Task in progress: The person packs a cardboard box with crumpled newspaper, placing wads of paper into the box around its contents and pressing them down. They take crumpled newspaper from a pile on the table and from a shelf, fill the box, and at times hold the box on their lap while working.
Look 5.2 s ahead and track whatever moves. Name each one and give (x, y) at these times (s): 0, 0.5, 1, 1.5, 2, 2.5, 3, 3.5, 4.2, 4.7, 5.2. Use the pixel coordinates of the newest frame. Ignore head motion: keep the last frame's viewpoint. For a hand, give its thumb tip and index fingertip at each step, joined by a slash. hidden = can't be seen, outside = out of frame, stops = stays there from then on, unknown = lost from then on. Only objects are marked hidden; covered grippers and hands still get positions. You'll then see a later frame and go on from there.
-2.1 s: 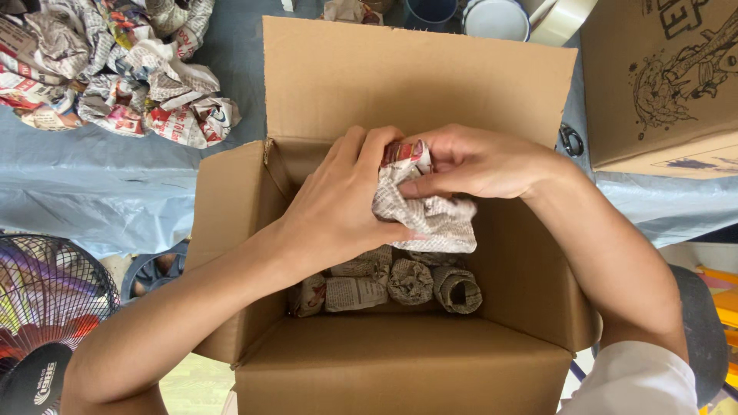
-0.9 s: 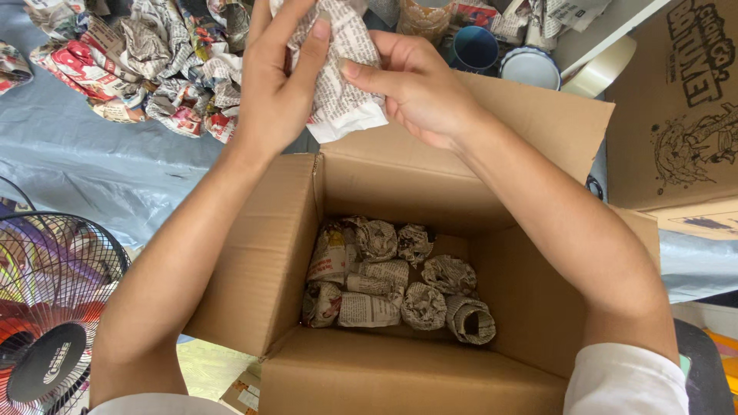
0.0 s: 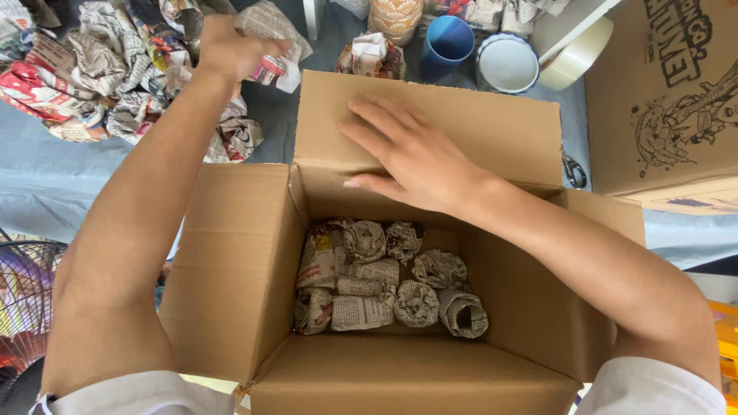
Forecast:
open cardboard box: (409, 271) (406, 274) (401, 280) (401, 281) (404, 282) (405, 287) (404, 286) (402, 283) (402, 283) stops
newspaper bundle with red print: (272, 44) (302, 63) (301, 67) (300, 74) stops
small dark newspaper bundle: (402, 241) (402, 241) (402, 241) (396, 248) (389, 257) (379, 269) (406, 101) (418, 109) stops
round newspaper bundle: (364, 240) (364, 240) (364, 240) (364, 240) (364, 240) (364, 240) (364, 240) (364, 240) (355, 236) (351, 262) (455, 104)
left hand: (286, 46)/(270, 41) (316, 66)/(275, 51) (348, 112)/(340, 106) (439, 167)/(411, 141) (417, 197)/(395, 167) (427, 157)/(375, 173) (393, 148)/(374, 153) (400, 143)/(375, 154) (407, 144)/(389, 140) (396, 149)/(375, 158) (400, 139)/(381, 151)
right hand: (357, 179)/(349, 125) (362, 188)/(348, 133) (364, 188)/(356, 152) (414, 243)/(385, 219) (388, 245)/(375, 236) (414, 288)/(366, 236) (402, 121)/(414, 66) (394, 230)/(401, 225) (368, 262)/(378, 254) (371, 286)/(388, 274) (443, 124)/(459, 115)

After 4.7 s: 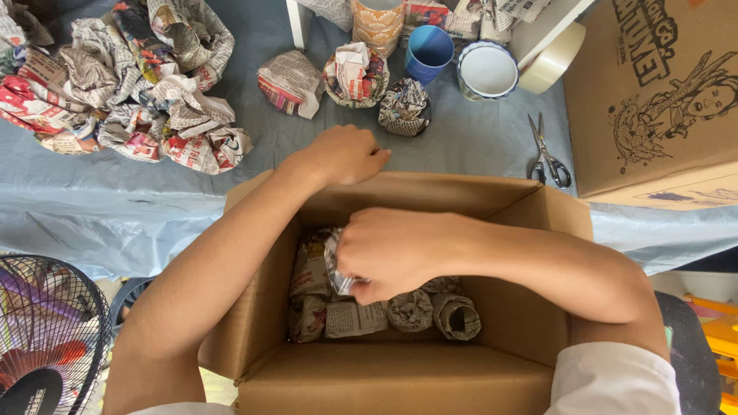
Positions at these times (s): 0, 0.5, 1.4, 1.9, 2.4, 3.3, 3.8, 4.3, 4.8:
round newspaper bundle: (341, 261) (438, 107) (466, 129) (454, 111) stops
rolled newspaper bundle: (353, 289) (353, 289) (353, 289) (353, 289) (353, 289) (356, 269) (380, 184) (335, 98) (307, 44)
left hand: (386, 154)/(365, 164) (389, 144)/(371, 157) (383, 152)/(395, 110) (388, 138)/(390, 107) (408, 143)/(377, 157) (395, 144)/(378, 149) (377, 151)/(372, 148) (394, 145)/(376, 146) (391, 149)/(384, 145)
right hand: (363, 287)/(380, 274) (428, 127)/(443, 118) (444, 130)/(459, 115) (438, 126)/(439, 120) (371, 251)/(380, 239) (370, 271)/(334, 231) (402, 198)/(365, 141) unknown

